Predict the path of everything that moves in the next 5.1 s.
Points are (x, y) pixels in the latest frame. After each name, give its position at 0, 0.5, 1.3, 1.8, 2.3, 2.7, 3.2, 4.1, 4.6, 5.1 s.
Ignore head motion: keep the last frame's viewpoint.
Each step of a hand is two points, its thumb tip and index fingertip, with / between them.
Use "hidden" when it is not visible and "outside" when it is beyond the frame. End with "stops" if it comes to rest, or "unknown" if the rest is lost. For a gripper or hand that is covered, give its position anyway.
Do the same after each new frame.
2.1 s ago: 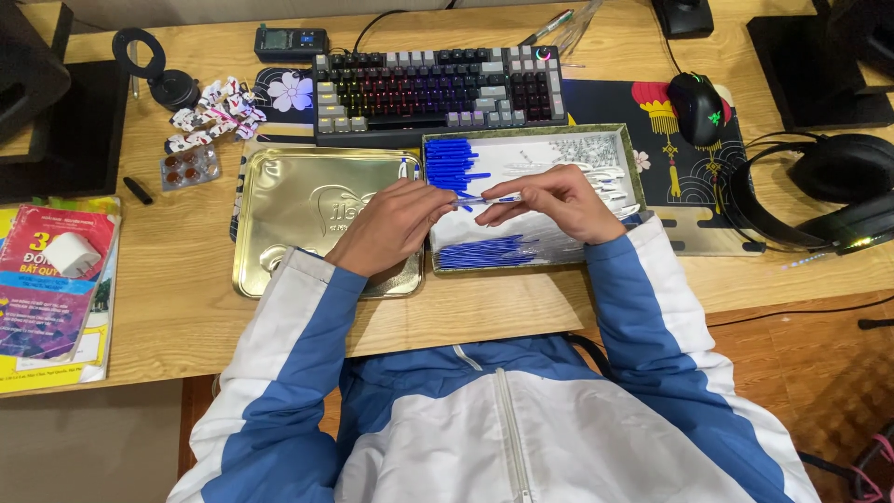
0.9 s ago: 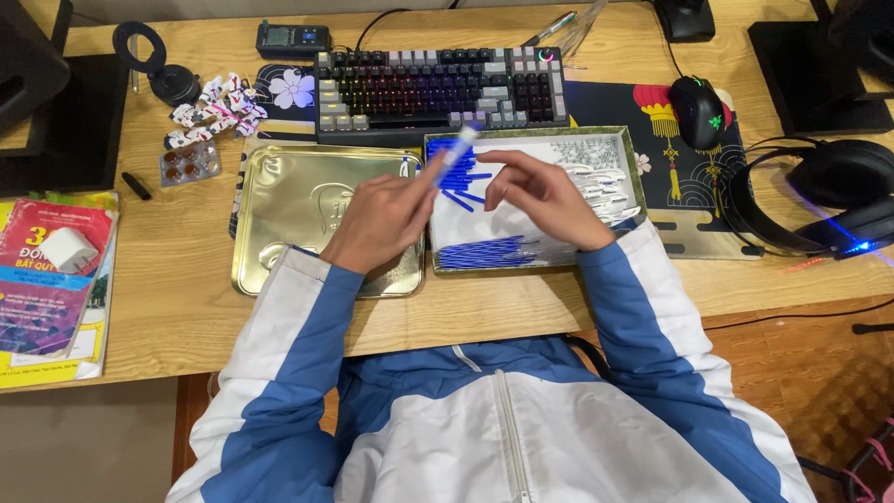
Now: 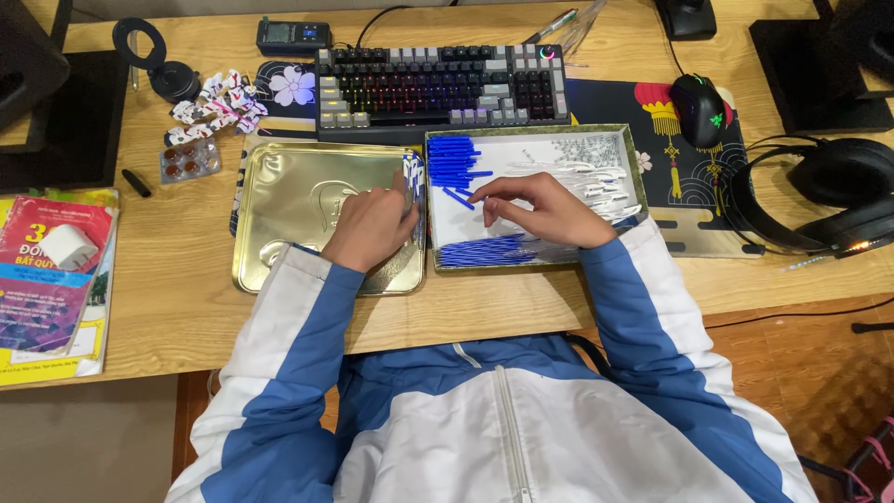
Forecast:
clear pen barrel with white clip: hidden hidden hidden hidden hidden hidden (567, 212) (551, 195) (482, 189) (472, 187)
left hand: (418, 209)/(390, 230) (413, 205)/(407, 173) (417, 207)/(416, 173) (410, 184)/(417, 167) (407, 181)/(418, 162) (415, 182)/(424, 164) (412, 181)/(424, 160) (428, 188)/(445, 170) (443, 205)/(456, 189) (441, 202)/(453, 191)
right hand: (492, 202)/(469, 200) (490, 205)/(466, 204) (489, 211)/(471, 214) (554, 201)/(545, 189) (565, 207)/(563, 196) (566, 220)/(564, 214) (567, 221)/(564, 217) (541, 187)/(539, 181) (505, 188)/(497, 168) (581, 157)/(568, 143)

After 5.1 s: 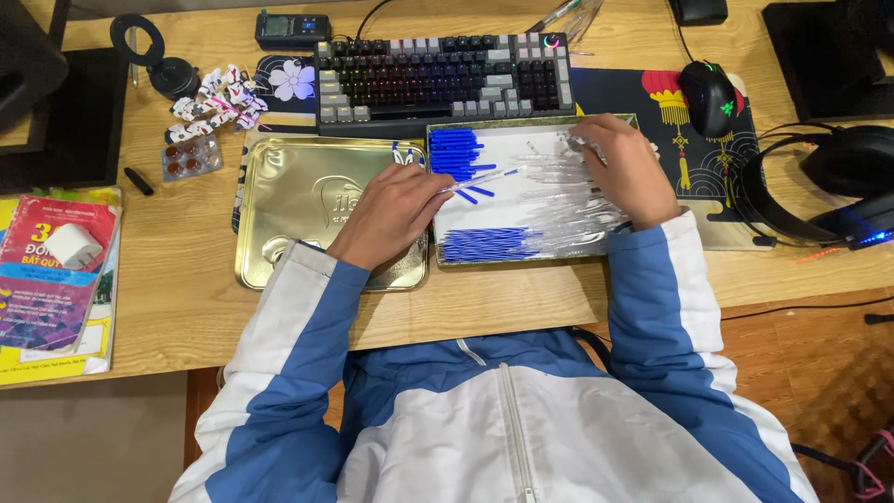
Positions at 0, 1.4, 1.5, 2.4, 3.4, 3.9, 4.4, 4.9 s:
small metal spring: hidden (572, 124) (559, 132) (533, 160) hidden hidden hidden hidden
thin blue ink refill: hidden hidden hidden hidden hidden (493, 236) (578, 144) (592, 135)
right hand: (586, 148)/(573, 134) (581, 137)/(572, 119) (564, 149)/(558, 128) (541, 163)/(536, 158) (486, 237)/(491, 233) (493, 238)/(495, 238) (562, 152)/(555, 153) (585, 138)/(570, 135)

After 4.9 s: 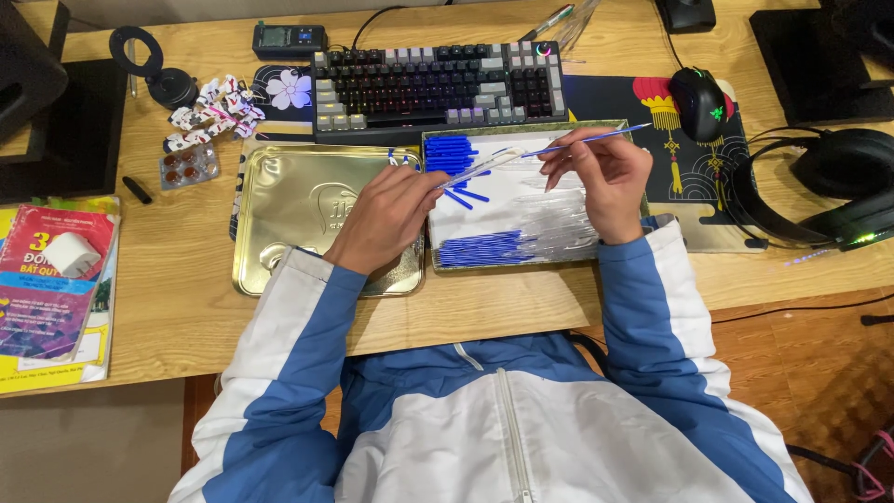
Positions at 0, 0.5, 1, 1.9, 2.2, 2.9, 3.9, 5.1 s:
clear pen barrel with white clip: (472, 170) (473, 172) (467, 155) (467, 154) (467, 153) (467, 155) (469, 158) (478, 168)
thin blue ink refill: (584, 141) (591, 132) (560, 124) (580, 135) (583, 134) (569, 153) (584, 144) (561, 144)
left hand: (437, 193)/(452, 178) (437, 193)/(453, 178) (431, 182)/(440, 167) (427, 181)/(438, 167) (426, 178)/(436, 167) (426, 180)/(437, 166) (428, 178)/(438, 169) (438, 186)/(449, 174)
right hand: (576, 144)/(562, 141) (585, 134)/(566, 140) (561, 141)/(553, 135) (591, 139)/(570, 133) (595, 133)/(576, 129) (579, 156)/(566, 151) (597, 145)/(582, 142) (570, 141)/(555, 137)

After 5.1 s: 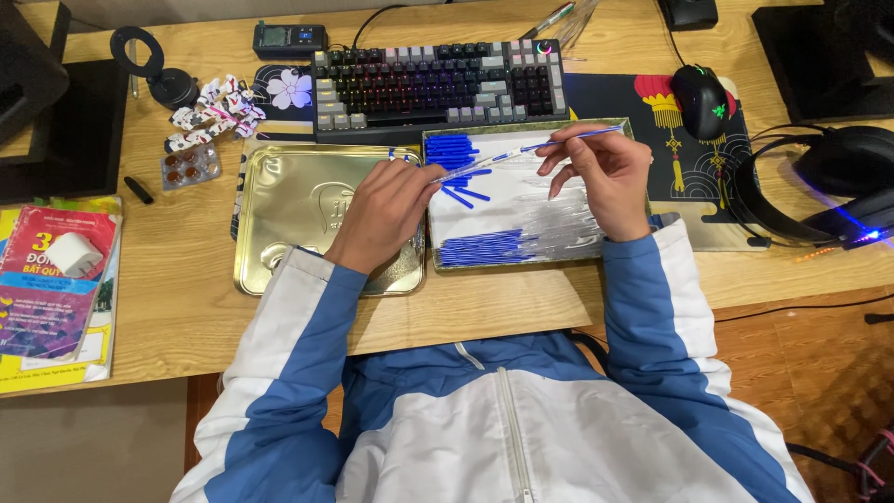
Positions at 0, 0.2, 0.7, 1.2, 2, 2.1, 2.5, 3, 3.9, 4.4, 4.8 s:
thin blue ink refill: (562, 142) (555, 146) (512, 154) hidden hidden hidden hidden hidden hidden hidden hidden
blue pen grip tube: (458, 197) (458, 197) (458, 197) (458, 197) (475, 214) (475, 213) (476, 220) (504, 181) (540, 145) (542, 146) (544, 155)
right hand: (570, 139)/(555, 135) (563, 142)/(547, 139) (506, 192)/(492, 180) (478, 246)/(463, 234) (484, 222)/(477, 216) (484, 219)/(480, 210) (482, 222)/(483, 215) (503, 182)/(495, 177) (553, 137)/(546, 129) (542, 142)/(541, 133) (527, 154)/(527, 148)

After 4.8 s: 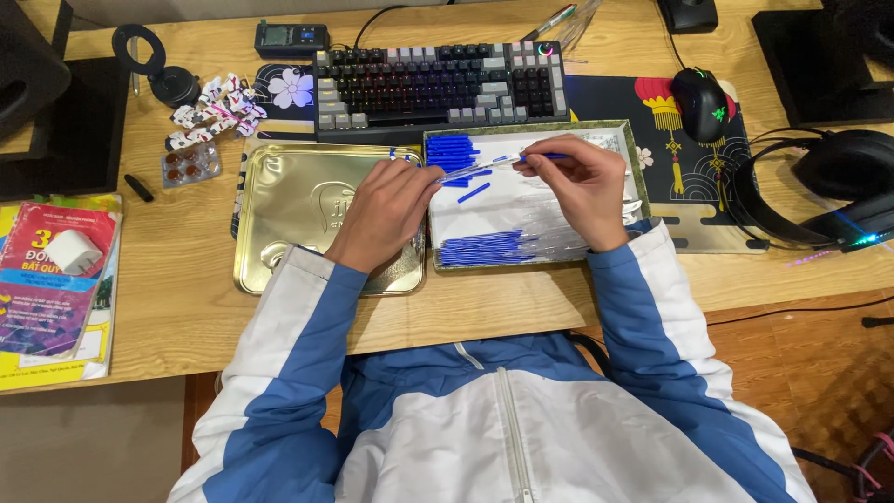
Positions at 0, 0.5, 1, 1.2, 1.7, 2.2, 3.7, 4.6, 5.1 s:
clear pen barrel with white clip: (478, 169) (483, 173) (484, 171) (485, 171) (495, 176) (500, 189) (478, 170) (366, 169) (374, 175)
blue pen grip tube: (545, 156) (559, 173) (556, 157) (556, 156) (553, 160) (551, 186) hidden hidden hidden
left hand: (436, 187)/(447, 175) (438, 190)/(451, 179) (439, 191)/(451, 178) (438, 190)/(450, 178) (442, 192)/(453, 180) (442, 197)/(460, 184) (438, 198)/(458, 185) (389, 198)/(357, 159) (399, 211)/(376, 204)
right hand: (528, 155)/(528, 149) (527, 167)/(532, 163) (531, 159)/(530, 152) (535, 156)/(532, 152) (529, 165)/(527, 159) (529, 209)/(498, 184) (500, 206)/(486, 160) (498, 199)/(479, 191) (495, 198)/(479, 195)

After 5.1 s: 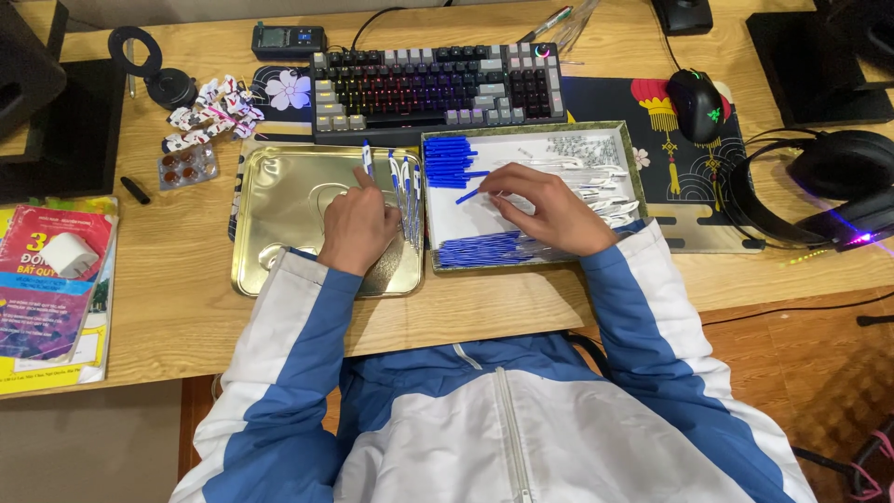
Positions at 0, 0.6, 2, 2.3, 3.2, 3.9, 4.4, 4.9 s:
clear pen barrel with white clip: (370, 176) (382, 181) (389, 179) (389, 178) hidden (389, 172) stops
clear pen barrel with white clip: hidden hidden hidden (550, 190) (542, 185) (492, 208) (490, 190) (490, 189)
left hand: (396, 211)/(372, 205) (398, 209)/(380, 215) (411, 200)/(399, 160) (412, 200)/(401, 161) (418, 182)/(430, 153) (458, 213)/(471, 199) (450, 202)/(463, 187) (452, 201)/(461, 190)
right hand: (492, 198)/(476, 195) (503, 192)/(490, 190) (541, 200)/(541, 188) (540, 201)/(540, 188) (527, 186)/(514, 181) (491, 211)/(479, 204) (586, 140)/(578, 134) (585, 159)/(582, 153)

